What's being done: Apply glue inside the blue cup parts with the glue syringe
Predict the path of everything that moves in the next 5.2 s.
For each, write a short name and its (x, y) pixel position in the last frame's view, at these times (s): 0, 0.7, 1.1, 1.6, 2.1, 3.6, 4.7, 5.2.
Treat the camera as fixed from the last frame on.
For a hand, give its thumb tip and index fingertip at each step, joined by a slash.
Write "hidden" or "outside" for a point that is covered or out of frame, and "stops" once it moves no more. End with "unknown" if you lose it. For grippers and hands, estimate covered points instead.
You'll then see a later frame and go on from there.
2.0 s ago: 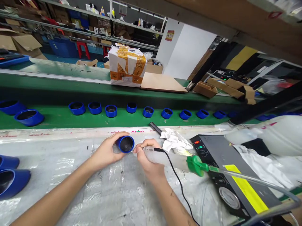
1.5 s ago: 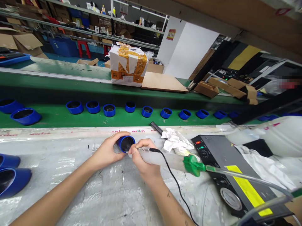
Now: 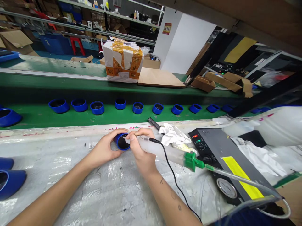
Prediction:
glue syringe with green cap: (165, 152) (170, 150) (176, 153) (179, 152) (178, 151) (177, 152) (176, 152) (170, 151)
blue cup part: (123, 141) (124, 142) (112, 133) (55, 125) outside stops
blue cup part: (79, 105) (79, 105) (79, 105) (79, 105) (57, 96) (128, 147) stops
left hand: (123, 148)/(128, 133) (124, 148)/(128, 132) (120, 139)/(117, 124) (57, 109)/(41, 105) (78, 103)/(71, 97) (126, 153)/(134, 139) stops
right hand: (130, 135)/(133, 136) (137, 133)/(142, 135) (144, 132)/(148, 133) (148, 132)/(150, 133) (148, 132)/(148, 134) (143, 137)/(147, 139) (142, 144)/(144, 146) (136, 146)/(138, 149)

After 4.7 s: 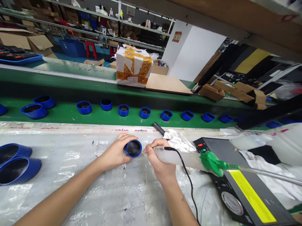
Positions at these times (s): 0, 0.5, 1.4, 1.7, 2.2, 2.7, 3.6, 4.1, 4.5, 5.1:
glue syringe with green cap: (180, 158) (174, 156) (169, 152) (170, 152) (176, 152) (182, 154) (188, 159) (192, 163) (176, 162) (180, 164)
blue cup part: (133, 148) (133, 148) (132, 149) (133, 149) (134, 149) (135, 149) (84, 129) (42, 113) stops
blue cup part: (84, 107) (84, 107) (84, 107) (84, 107) (84, 107) (84, 107) (84, 107) (134, 137) (138, 149) (139, 150)
left hand: (129, 155)/(139, 142) (130, 155)/(139, 142) (131, 155)/(140, 144) (129, 156)/(140, 144) (129, 156)/(141, 142) (129, 156)/(140, 143) (74, 103)/(66, 99) (126, 145)/(128, 143) (131, 157)/(138, 141) (130, 157)/(138, 142)
right hand: (147, 146)/(149, 149) (141, 148)/(143, 151) (135, 144)/(138, 146) (137, 141)/(141, 142) (144, 137)/(148, 139) (148, 137)/(154, 139) (159, 138)/(162, 137) (157, 140)/(161, 143) (145, 142)/(148, 143) (146, 143)/(150, 144)

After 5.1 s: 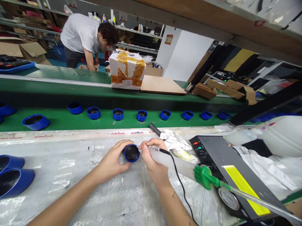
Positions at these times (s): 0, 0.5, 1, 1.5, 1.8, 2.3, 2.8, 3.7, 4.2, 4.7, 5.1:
glue syringe with green cap: (175, 164) (176, 164) (175, 159) (172, 154) (167, 154) (162, 153) (163, 152) (170, 152) (173, 153) (183, 159) (181, 160)
blue cup part: (132, 153) (131, 153) (130, 153) (128, 152) (128, 152) (127, 154) (127, 155) (130, 155) (127, 155) (35, 120) (33, 119)
left hand: (127, 161)/(134, 145) (129, 160)/(135, 146) (129, 160)/(136, 147) (129, 161)/(135, 146) (130, 160)/(135, 146) (129, 161)/(135, 145) (129, 161)/(136, 146) (128, 161)/(136, 146) (129, 162)/(136, 146) (61, 116)/(51, 113) (73, 109)/(64, 103)
right hand: (142, 145)/(145, 146) (144, 146)/(146, 148) (144, 147)/(147, 150) (143, 149)/(146, 152) (139, 151)/(142, 152) (134, 151)/(138, 151) (134, 147)/(138, 147) (142, 139)/(146, 141) (144, 139)/(149, 142) (154, 139)/(159, 138) (154, 139)/(158, 138)

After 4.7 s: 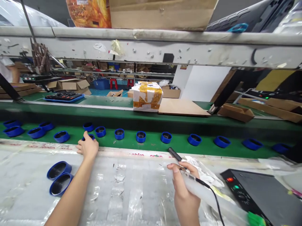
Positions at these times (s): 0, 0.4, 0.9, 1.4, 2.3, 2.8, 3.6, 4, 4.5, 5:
glue syringe with green cap: (210, 196) (207, 195) (204, 199) (193, 198) (196, 199) (197, 199) (186, 193) (182, 188) (183, 189) (189, 189)
blue cup part: (89, 138) (91, 138) (95, 139) stops
blue cup part: (100, 131) (100, 131) (146, 171) stops
left hand: (98, 134)/(91, 132) (106, 129)/(101, 124) (140, 179)/(150, 172) (141, 178)/(152, 163) (140, 178)/(151, 163) (140, 179)/(151, 164) stops
right hand: (174, 166)/(180, 165) (174, 165)/(178, 165) (166, 168)/(169, 170) (157, 167)/(160, 168) (161, 169)/(164, 172) (161, 172)/(162, 175) (153, 177)/(154, 178) (148, 171)/(149, 173) (151, 174)/(152, 176) (156, 173)/(157, 176)

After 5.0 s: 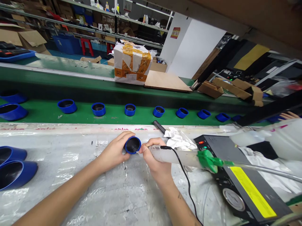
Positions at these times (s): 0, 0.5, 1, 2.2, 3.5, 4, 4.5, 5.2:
glue syringe with green cap: (174, 156) (168, 155) (170, 155) (182, 160) (275, 151) (269, 151) (266, 148) (254, 151)
blue cup part: (133, 145) (132, 145) (132, 145) (130, 140) (17, 84) stops
blue cup part: (99, 109) (99, 109) (99, 109) (99, 109) (140, 124) (141, 125) (140, 123) (131, 116)
left hand: (126, 151)/(137, 139) (128, 150)/(137, 138) (127, 150)/(137, 137) (128, 146)/(131, 132) (138, 135)/(140, 110) (132, 137)/(146, 116) (131, 133)/(144, 114) (126, 126)/(136, 107)
right hand: (141, 146)/(143, 148) (133, 143)/(134, 145) (135, 138)/(138, 140) (148, 136)/(152, 133) (179, 114)/(185, 112) (161, 119)/(179, 116) (162, 117)/(178, 114) (156, 120)/(168, 121)

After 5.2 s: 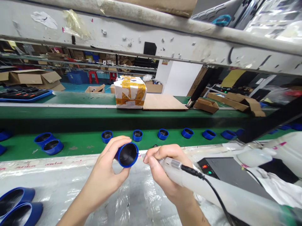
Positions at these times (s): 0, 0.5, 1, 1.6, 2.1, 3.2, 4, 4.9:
glue syringe with green cap: (217, 190) (212, 193) (208, 195) (211, 190) (217, 186) (212, 157) (226, 179) (223, 182)
blue cup part: (127, 154) (125, 155) (128, 157) (134, 163) (137, 165) (70, 142) (72, 143) (72, 143)
blue cup part: (107, 136) (107, 136) (107, 136) (107, 136) (107, 136) (107, 136) (138, 161) (129, 157)
left hand: (126, 159)/(133, 143) (124, 160)/(132, 143) (129, 163)/(135, 146) (135, 172)/(141, 150) (135, 176)/(143, 154) (93, 140)/(94, 140) (131, 172)/(140, 147) (123, 163)/(132, 143)
right hand: (148, 158)/(154, 161) (141, 167)/(147, 169) (136, 173)/(141, 177) (139, 167)/(147, 168) (145, 161)/(154, 160) (173, 135)/(176, 137) (162, 149)/(170, 150) (153, 153)/(162, 154)

